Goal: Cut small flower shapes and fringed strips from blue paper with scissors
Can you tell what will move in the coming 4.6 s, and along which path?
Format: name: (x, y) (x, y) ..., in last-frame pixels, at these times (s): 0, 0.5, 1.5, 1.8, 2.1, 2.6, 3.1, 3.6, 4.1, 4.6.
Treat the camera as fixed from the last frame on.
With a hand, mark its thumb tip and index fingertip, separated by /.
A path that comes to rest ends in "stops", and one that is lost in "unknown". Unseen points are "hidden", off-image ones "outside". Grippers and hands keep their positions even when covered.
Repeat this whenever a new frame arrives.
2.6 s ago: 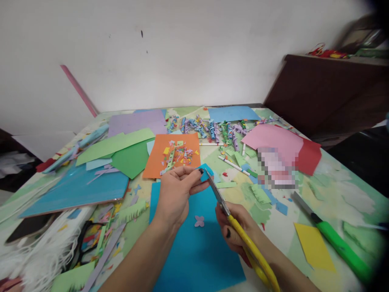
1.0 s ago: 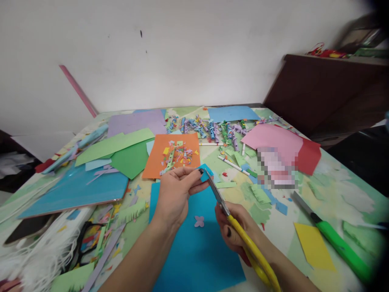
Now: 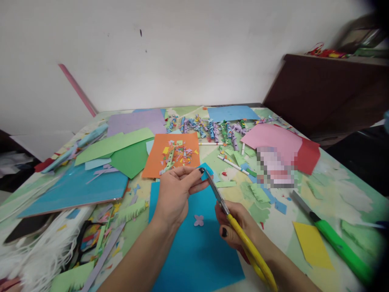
right hand: (217, 231)/(230, 225) (217, 230)/(230, 224) (222, 229)/(231, 225) (225, 230)/(231, 226) (221, 229)/(230, 225) (221, 228)/(231, 224) (221, 230)/(230, 224) (219, 235)/(227, 225) (221, 231)/(230, 225) (224, 230)/(231, 226)

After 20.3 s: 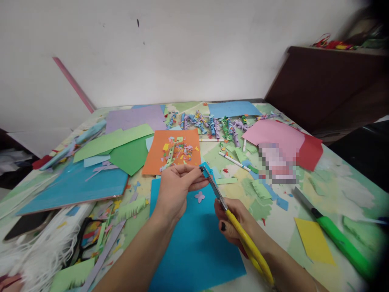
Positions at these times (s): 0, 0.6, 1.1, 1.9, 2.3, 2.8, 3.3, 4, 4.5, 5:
scissors with yellow and red handles: (232, 219) (233, 218) (234, 219) (232, 216) (235, 228) (231, 210) (242, 210) (272, 242) (264, 233) (261, 228)
fringed blue paper strip: (206, 170) (208, 169) (206, 169) (204, 167) (186, 160) (196, 198) (207, 213) (206, 217) (203, 215) (203, 204)
left hand: (207, 167)/(203, 173) (208, 167)/(205, 170) (207, 168)/(204, 171) (204, 166)/(201, 169) (187, 158)/(184, 160) (195, 180)/(191, 188) (218, 190)/(219, 188) (220, 195)/(219, 191) (217, 192)/(217, 189) (211, 188)/(212, 189)
right hand: (217, 226)/(229, 221) (216, 225)/(229, 219) (219, 224)/(229, 221) (222, 223)/(226, 219) (216, 232)/(225, 222) (213, 200)/(214, 205) (228, 208)/(227, 200) (267, 254)/(243, 229) (255, 246)/(244, 232) (253, 239)/(246, 229)

